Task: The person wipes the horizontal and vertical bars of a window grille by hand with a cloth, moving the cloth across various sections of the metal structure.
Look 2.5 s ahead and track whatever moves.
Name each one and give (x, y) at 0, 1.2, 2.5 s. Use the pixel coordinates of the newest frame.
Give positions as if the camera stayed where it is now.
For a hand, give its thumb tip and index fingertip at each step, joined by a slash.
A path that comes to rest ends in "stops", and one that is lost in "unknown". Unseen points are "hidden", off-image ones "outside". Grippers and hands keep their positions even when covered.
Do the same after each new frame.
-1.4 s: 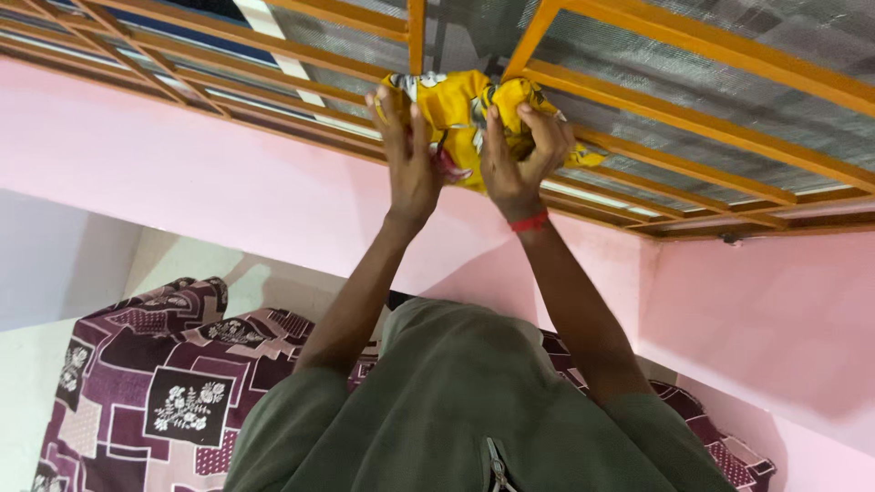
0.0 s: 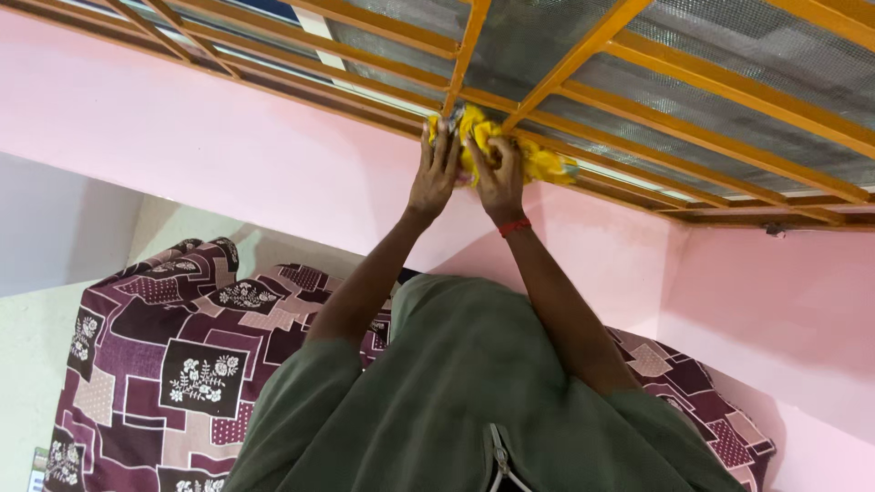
yellow floral cloth: (479, 142) (456, 191) (702, 243)
left hand: (457, 174)/(453, 137) (426, 195)/(412, 156) (662, 248)/(688, 189)
right hand: (487, 162)/(472, 143) (489, 200)/(471, 174) (740, 235)/(777, 252)

